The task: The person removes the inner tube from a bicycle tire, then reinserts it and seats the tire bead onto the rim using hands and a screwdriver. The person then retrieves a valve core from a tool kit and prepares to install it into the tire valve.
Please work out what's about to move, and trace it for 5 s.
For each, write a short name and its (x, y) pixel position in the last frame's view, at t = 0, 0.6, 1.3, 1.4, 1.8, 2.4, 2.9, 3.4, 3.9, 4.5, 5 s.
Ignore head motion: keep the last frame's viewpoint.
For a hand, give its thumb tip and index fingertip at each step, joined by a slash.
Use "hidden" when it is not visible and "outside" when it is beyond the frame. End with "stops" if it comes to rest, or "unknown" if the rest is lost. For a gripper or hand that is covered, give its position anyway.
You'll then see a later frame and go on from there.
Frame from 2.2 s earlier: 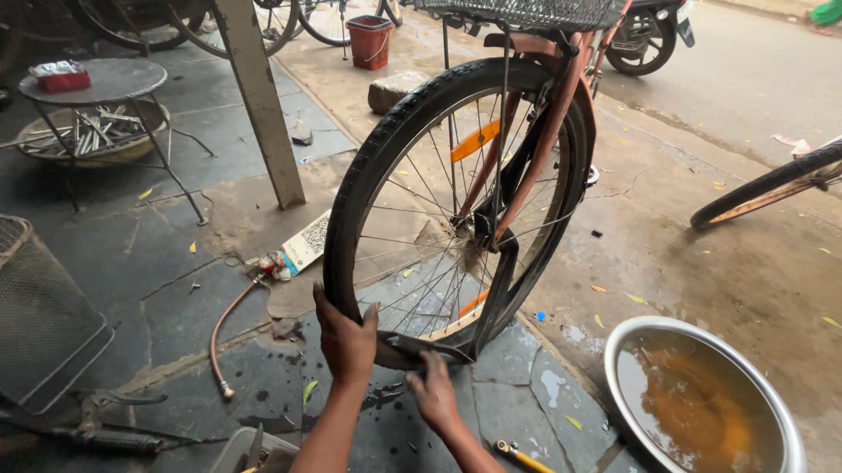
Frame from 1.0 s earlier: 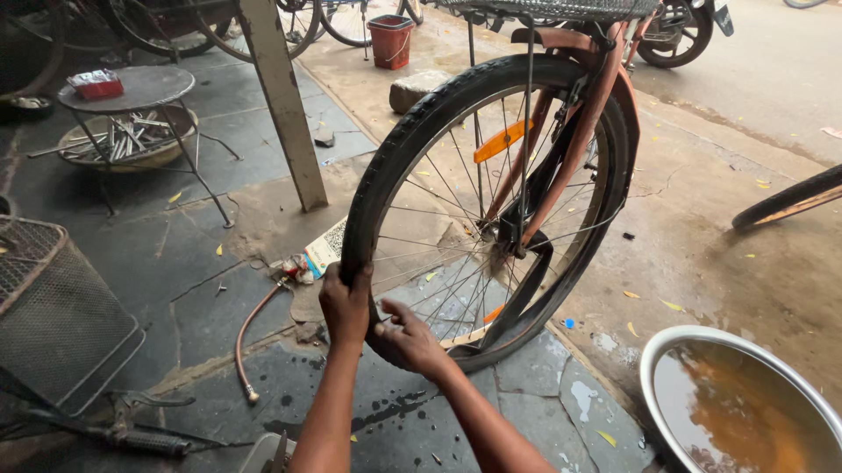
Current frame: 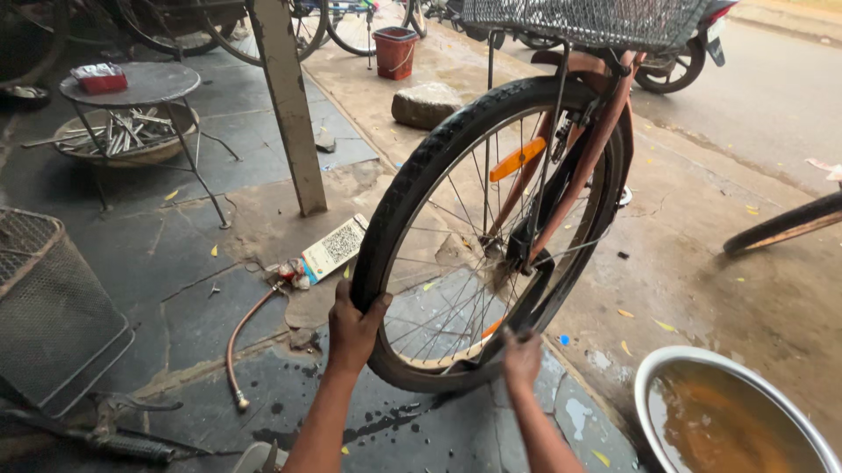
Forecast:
bicycle front wheel with black tire: (487, 236) (490, 236) (490, 236) (491, 236) (492, 235) (491, 240) (488, 240) (494, 239) (499, 255) (496, 249) (504, 242)
black rubber inner tube: (529, 309) (546, 315) (629, 284) (632, 283) (580, 290) (581, 291) (582, 292) (572, 298) (556, 339) (556, 327) (557, 328)
left hand: (389, 295)/(366, 290) (390, 298)/(367, 294) (389, 298)/(366, 295) (388, 298)/(366, 294) (388, 299)/(367, 292) (381, 328)/(365, 327) (381, 326)/(381, 325) (401, 302)/(389, 306) (456, 201)/(423, 190) (421, 329)/(359, 289) (402, 329)/(355, 290)
right hand: (501, 323)/(518, 326) (538, 331)/(549, 337) (604, 305)/(615, 307) (599, 297)/(609, 301) (437, 382)/(447, 364) (436, 394)/(446, 368) (404, 383)/(412, 368) (402, 377)/(415, 370) (405, 370)/(401, 358) (444, 386)/(451, 359) (437, 380)/(428, 376)

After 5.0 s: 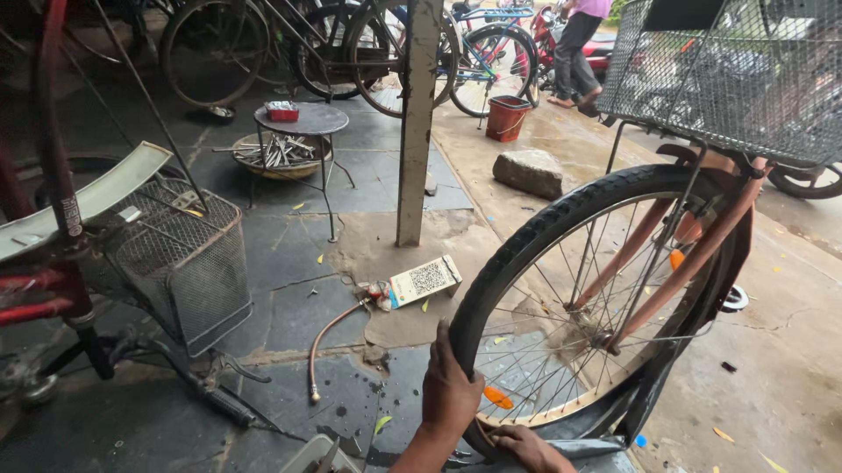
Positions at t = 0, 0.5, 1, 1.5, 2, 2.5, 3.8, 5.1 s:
bicycle front wheel with black tire: (589, 313) (596, 318) (590, 318) (592, 316) (586, 315) (589, 309) (555, 327) (539, 304)
black rubber inner tube: (634, 420) (639, 413) (636, 414) (641, 407) (640, 407) (639, 396) (618, 407) (599, 419)
left hand: (472, 370)/(437, 320) (485, 354)/(445, 315) (503, 311)/(475, 291) (500, 307)/(479, 299) (480, 344)/(460, 323) (475, 358)/(453, 347) (467, 353)/(447, 345) (451, 349)/(434, 324)
right hand: (491, 436)/(482, 429) (487, 380)/(472, 367) (506, 357)/(482, 336) (479, 389)/(467, 386) (523, 409)/(533, 403) (528, 436)/(522, 429) (464, 395)/(455, 389) (495, 449)/(509, 417)

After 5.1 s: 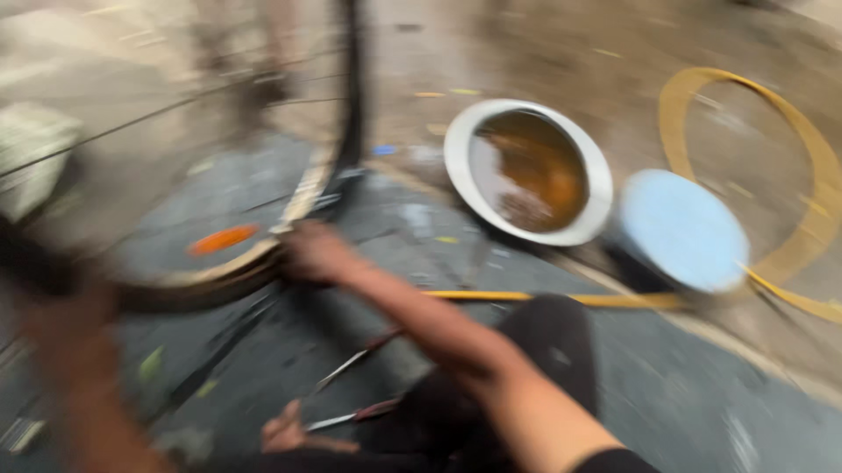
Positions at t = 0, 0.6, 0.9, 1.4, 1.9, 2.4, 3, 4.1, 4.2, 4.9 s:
bicycle front wheel with black tire: (184, 92) (218, 92) (209, 60) (225, 70) (220, 64) (221, 63) (215, 48) (208, 47) (210, 48) (228, 70)
black rubber inner tube: (345, 164) (359, 143) (359, 147) (225, 251) (224, 243) (222, 253) (270, 265) (241, 276) (250, 272) (250, 272)
left hand: (115, 249)/(54, 239) (134, 255)/(110, 259) (125, 255)/(124, 253) (144, 244)/(118, 189) (141, 250)/(145, 203) (137, 251)/(147, 203) (127, 257)/(139, 204) (118, 245)/(134, 240) (126, 251)/(140, 221) (140, 69)/(8, 80)
right hand: (287, 266)/(275, 231) (259, 303)/(264, 274) (256, 296)/(259, 269) outside (243, 277)/(237, 259) (231, 263)/(222, 261) (226, 260)/(214, 263) (153, 182)/(117, 200) (173, 82)/(114, 106) outside

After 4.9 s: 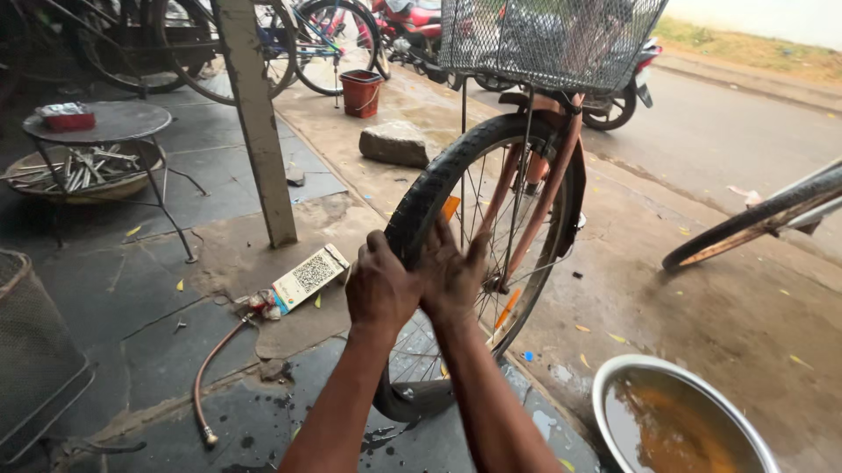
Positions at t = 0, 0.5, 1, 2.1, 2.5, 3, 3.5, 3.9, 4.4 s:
bicycle front wheel with black tire: (471, 268) (468, 262) (461, 267) (451, 273) (450, 274) (467, 251) (464, 260) (466, 269) (463, 267)
black rubber inner tube: (418, 392) (418, 392) (407, 398) (424, 404) (420, 409) (394, 401) hidden hidden hidden
left hand: (434, 256)/(381, 244) (414, 273)/(369, 232) (374, 364)/(322, 334) (368, 368)/(319, 328) (368, 368)/(320, 330) (383, 350)/(337, 324) (366, 342)/(342, 319) (456, 166)/(404, 165) (427, 166)/(403, 190)
right hand: (490, 238)/(433, 213) (411, 346)/(404, 340) (425, 395)/(426, 379) (452, 420)/(440, 402) (442, 428)/(425, 407) (401, 406)/(380, 393) (461, 260)/(438, 235) (387, 295)/(376, 285) (337, 292)/(332, 291)

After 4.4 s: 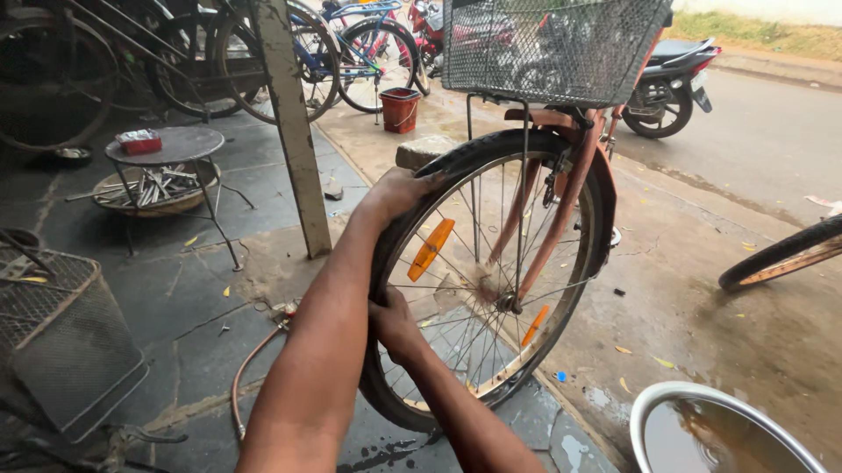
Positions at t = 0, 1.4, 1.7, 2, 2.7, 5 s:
bicycle front wheel with black tire: (484, 281) (478, 263) (470, 271) (473, 273) (462, 289) hidden
flat screwdriver with reddish-brown handle: outside outside outside outside outside (483, 456)
left hand: (448, 181)/(426, 204) (373, 335)/(354, 343) (367, 335)/(362, 345) (365, 333)/(372, 326) (362, 373)/(361, 369) unknown
right hand: (361, 302)/(356, 301) (395, 323)/(394, 311) (383, 397)/(377, 375) (367, 394)/(375, 385) (444, 390)/(449, 393) (500, 466)/outside

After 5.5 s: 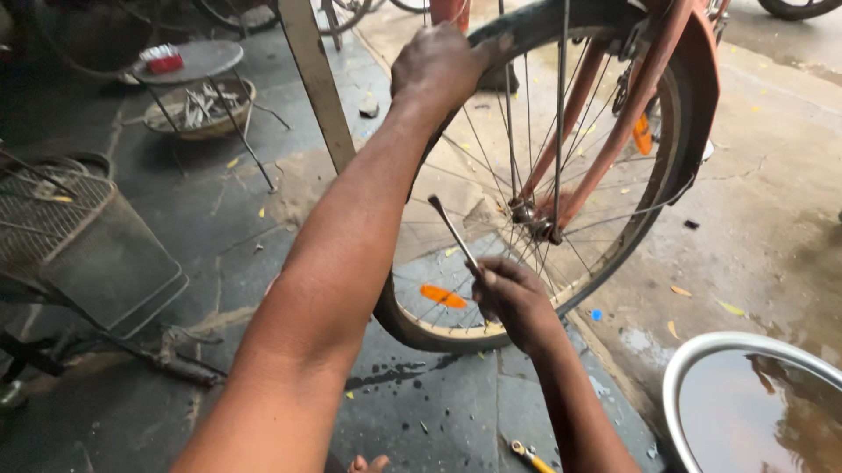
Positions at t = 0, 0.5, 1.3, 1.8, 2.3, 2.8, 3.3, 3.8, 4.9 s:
flat screwdriver with reddish-brown handle: (468, 256) (459, 201) (374, 172) (368, 151) (340, 168) (441, 238) (421, 227) (313, 202) (420, 252)
left hand: (504, 43)/(457, 54) (506, 48)/(454, 71) (488, 47)/(455, 76) (487, 83)/(459, 55) (495, 51)/(456, 58) (437, 93)/(395, 98) (438, 89)/(398, 107) (434, 90)/(411, 111) (396, 142)/(374, 150)
right hand: (488, 274)/(475, 266) (479, 218)/(459, 210) (381, 145)/(371, 156) (352, 132)/(351, 138) (304, 199)/(311, 193) (450, 258)/(442, 243) (429, 227)/(413, 225) (299, 185)/(302, 191) (425, 263)/(413, 256)

